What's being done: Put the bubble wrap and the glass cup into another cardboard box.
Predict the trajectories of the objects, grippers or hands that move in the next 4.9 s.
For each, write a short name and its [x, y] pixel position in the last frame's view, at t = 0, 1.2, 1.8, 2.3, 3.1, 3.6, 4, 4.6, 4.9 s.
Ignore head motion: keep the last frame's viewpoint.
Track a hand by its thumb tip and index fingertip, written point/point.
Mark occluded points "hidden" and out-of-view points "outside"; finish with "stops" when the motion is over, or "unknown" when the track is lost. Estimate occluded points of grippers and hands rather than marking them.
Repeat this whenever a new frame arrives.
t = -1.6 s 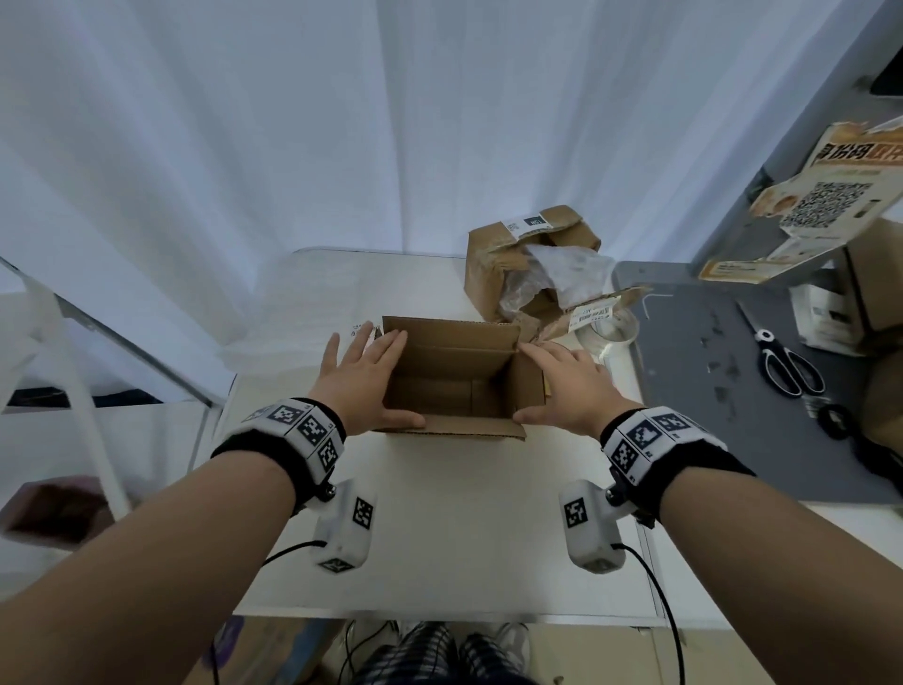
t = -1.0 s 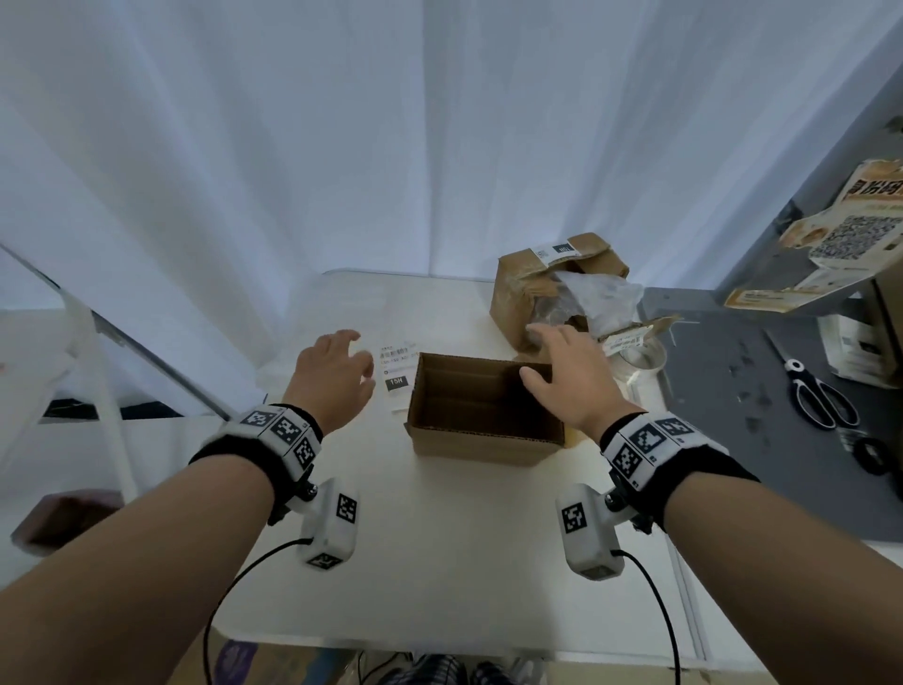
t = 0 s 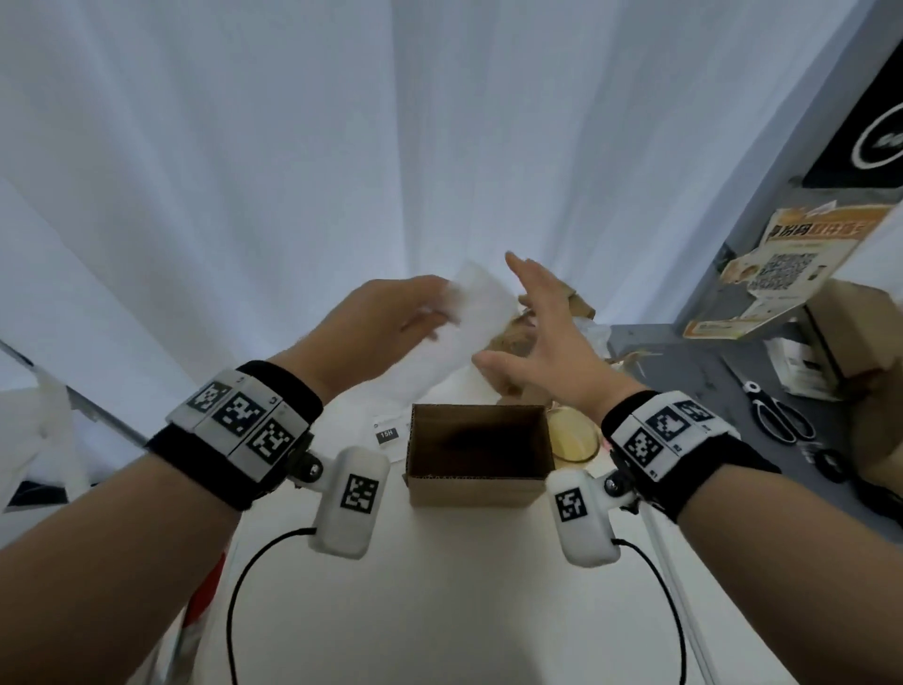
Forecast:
small brown cardboard box: [478, 453] [478, 453] [478, 453] [520, 489] [521, 487] [498, 492] [469, 492] [475, 475] [480, 476]
bubble wrap sheet: [451, 328] [488, 422] [481, 404] [506, 425] [498, 426] [472, 455] [474, 463] [475, 459] [475, 454]
amber glass cup: [571, 435] hidden hidden [570, 433] [587, 408] [493, 403] [463, 440] [479, 438] [479, 438]
left hand: [442, 312]/[454, 294] [445, 415]/[431, 400] [486, 453]/[475, 452] [486, 482]/[460, 478] [467, 481]/[455, 389] [461, 478]/[455, 379] [443, 434]/[461, 396] [473, 460]/[463, 396] [467, 464]/[471, 410]
right hand: [476, 353]/[502, 260] [546, 463]/[530, 459] [511, 447]/[514, 443] [575, 419]/[577, 391] [564, 437]/[602, 373] [500, 452]/[484, 340] [484, 479]/[442, 393] [506, 496]/[489, 393] [488, 459]/[478, 410]

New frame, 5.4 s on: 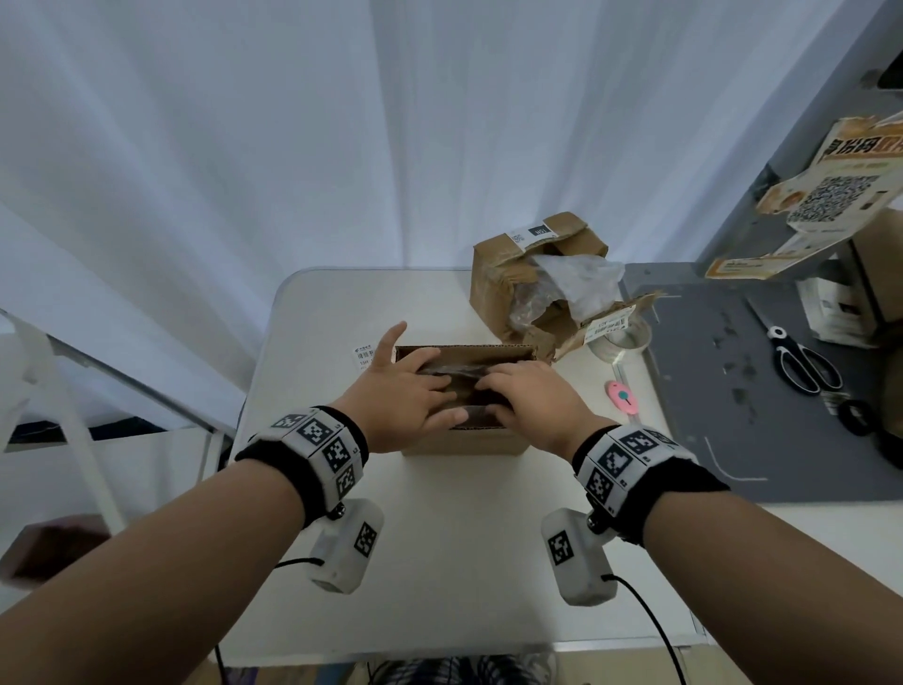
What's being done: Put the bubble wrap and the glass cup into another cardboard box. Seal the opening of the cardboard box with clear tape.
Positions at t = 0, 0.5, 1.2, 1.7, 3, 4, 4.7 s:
small brown cardboard box: [464, 410] [465, 401] [471, 401] [469, 400] [463, 407] [493, 408] [511, 408]
left hand: [468, 414]/[456, 406] [465, 447]/[438, 410] [449, 416]/[421, 358] [428, 422]/[420, 384] [422, 395]/[435, 359] [475, 423]/[478, 393] [505, 363]/[498, 358]
right hand: [486, 402]/[474, 383] [476, 403]/[490, 397] [522, 381]/[532, 345] [536, 391]/[532, 380] [513, 399]/[488, 349] [524, 434]/[513, 382] [617, 361]/[610, 367]

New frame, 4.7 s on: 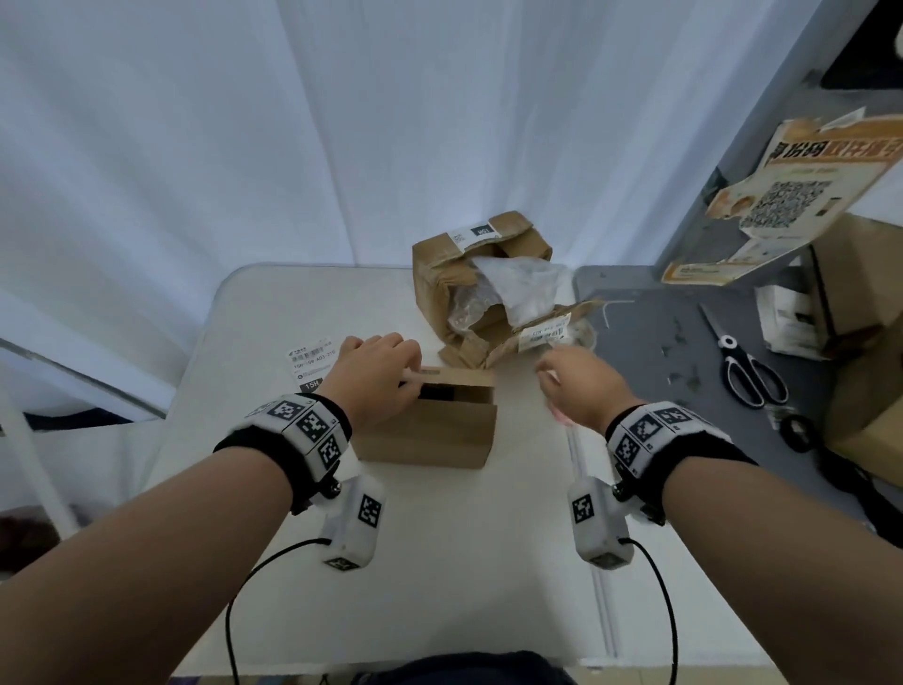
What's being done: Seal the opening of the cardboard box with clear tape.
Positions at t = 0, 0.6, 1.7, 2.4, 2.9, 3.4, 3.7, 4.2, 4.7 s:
small brown cardboard box: [435, 417] [453, 422] [405, 435] stops
clear tape roll: [573, 336] [576, 347] [404, 377] [426, 359] [432, 350] [435, 349] [432, 330] [435, 329] [414, 380]
left hand: [419, 372]/[415, 367] [496, 337]/[493, 333] [366, 350]/[388, 317] [384, 350]/[399, 319] [402, 342]/[401, 320] [403, 350]/[401, 351] [402, 327]/[401, 304] [400, 323]/[400, 283] [412, 360]/[401, 349]
right hand: [542, 372]/[538, 377] [580, 359]/[567, 353] [394, 338]/[411, 365] [408, 343]/[407, 336] [419, 358]/[406, 333] [418, 355]/[405, 339] [414, 332]/[404, 319] [445, 312]/[420, 306] [390, 334]/[392, 326]

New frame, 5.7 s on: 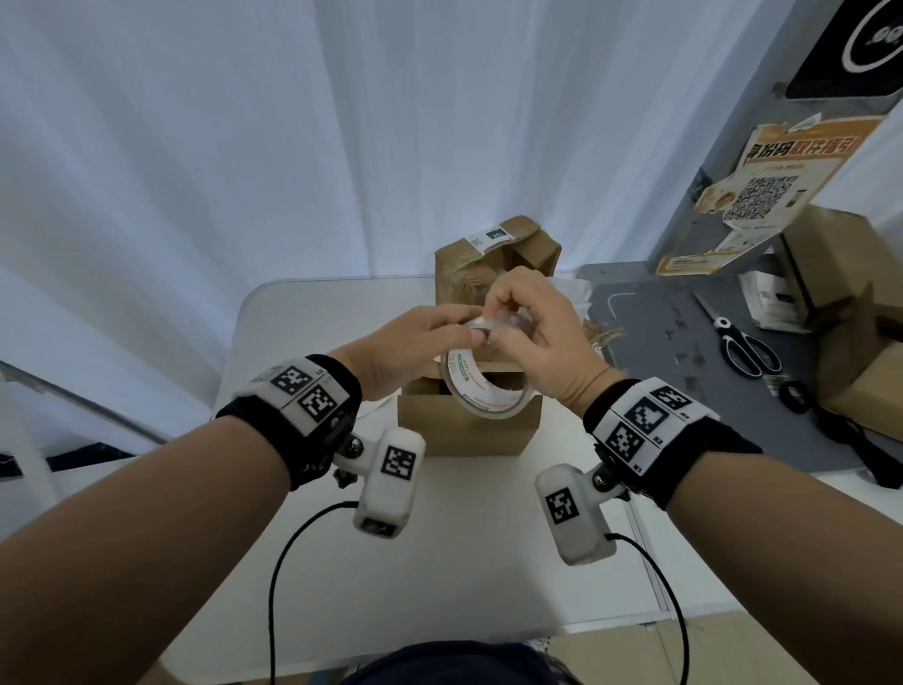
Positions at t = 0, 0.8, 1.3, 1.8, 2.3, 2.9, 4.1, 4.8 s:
small brown cardboard box: [467, 421] [467, 421] [467, 421] [467, 421] [468, 411] [463, 410] [446, 413] [430, 413]
clear tape roll: [488, 369] [495, 321] [486, 319] [495, 339] [526, 367] [508, 391] [451, 386] [430, 388]
left hand: [491, 339]/[509, 330] [467, 316]/[483, 299] [469, 315]/[469, 322] [452, 323]/[450, 332] [447, 405]/[437, 329] [430, 411]/[434, 373] [399, 387]/[400, 392] [370, 396]/[375, 397]
right hand: [495, 321]/[491, 318] [471, 350]/[501, 320] [457, 348]/[491, 311] [477, 329]/[466, 299] [495, 320]/[498, 333] [462, 351]/[472, 361] [437, 348]/[460, 366] [395, 361]/[405, 350]

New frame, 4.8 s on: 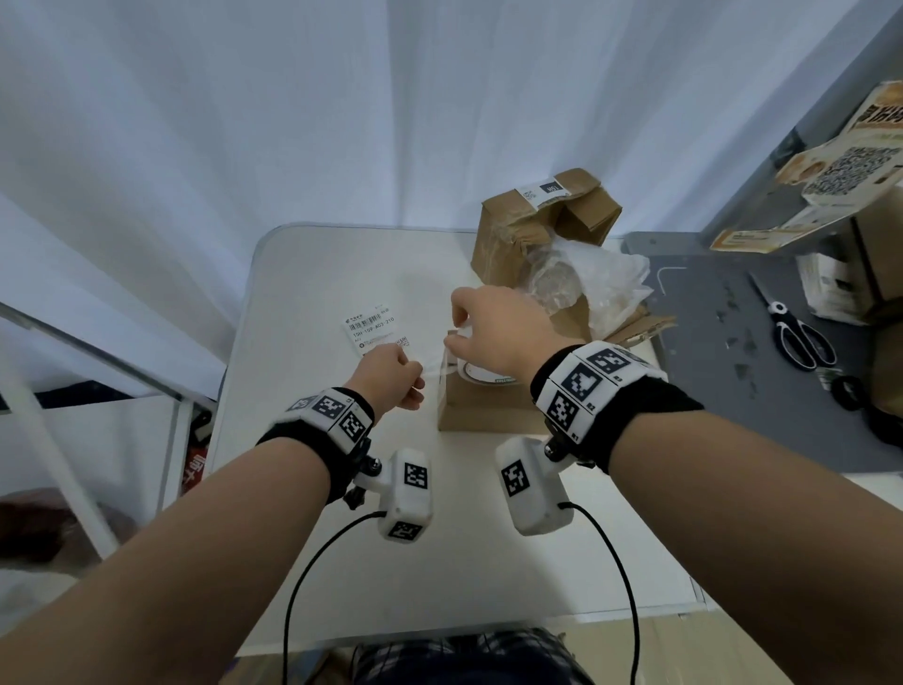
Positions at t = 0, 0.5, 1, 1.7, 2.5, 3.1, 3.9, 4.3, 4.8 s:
small brown cardboard box: [490, 394] [501, 395] [501, 401] [512, 397] [519, 394] [533, 398] [554, 393] [557, 389] [572, 385]
clear tape roll: [484, 364] [493, 363] [494, 364] [495, 357] [541, 367] [539, 360] [594, 364] [611, 363] [638, 371]
left hand: [409, 365]/[415, 368] [442, 371]/[425, 376] [438, 389]/[471, 383] [470, 388]/[466, 331] [485, 420]/[477, 352] [514, 438]/[496, 352] [547, 429]/[519, 352] [551, 431]/[532, 348] [580, 433]/[541, 347]
right hand: [447, 331]/[457, 319] [471, 320]/[452, 317] [473, 324]/[453, 317] [460, 325]/[501, 335] [506, 333]/[524, 308] [504, 326]/[528, 325] [560, 334]/[590, 335] [573, 326]/[619, 344] [599, 346]/[639, 349]

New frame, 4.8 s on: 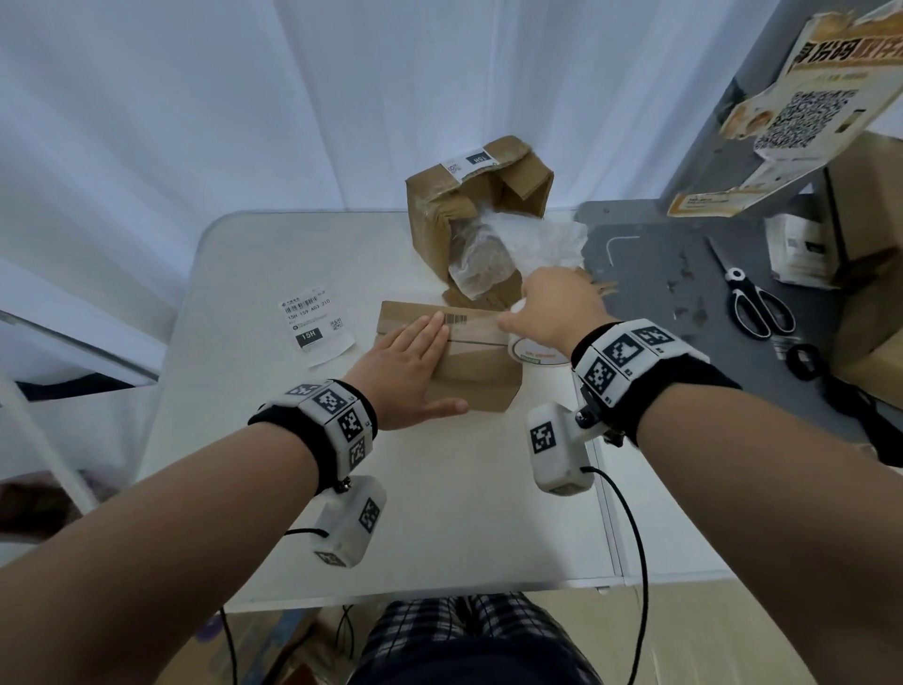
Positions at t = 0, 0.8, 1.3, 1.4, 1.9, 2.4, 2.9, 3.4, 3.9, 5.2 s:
small brown cardboard box: [457, 356] [434, 355] [433, 357] [433, 357] [432, 353] [438, 352] [448, 338] [449, 333] [449, 328] [449, 336]
clear tape roll: [539, 342] [525, 348] [551, 370] [550, 373] [542, 385] [522, 415] [512, 426] [505, 430] [491, 428] [491, 428]
pink mini cutter: hidden hidden hidden hidden hidden [569, 345] [569, 345] [569, 345] [569, 345] [525, 383]
left hand: [470, 405]/[448, 321] [473, 390]/[449, 318] [464, 397]/[453, 322] [464, 397]/[453, 322] [495, 405]/[477, 331] [497, 391]/[494, 347] [496, 382]/[500, 318] [503, 383]/[482, 313] [498, 382]/[485, 311] [444, 356]/[423, 339]
right hand: [501, 317]/[535, 319] [489, 305]/[527, 321] [505, 332]/[539, 332] [494, 340]/[535, 336] [493, 350]/[537, 365] [521, 385]/[533, 409] [491, 393]/[517, 412] [513, 418]/[524, 426] [530, 382]/[539, 393] [531, 376]/[514, 359]

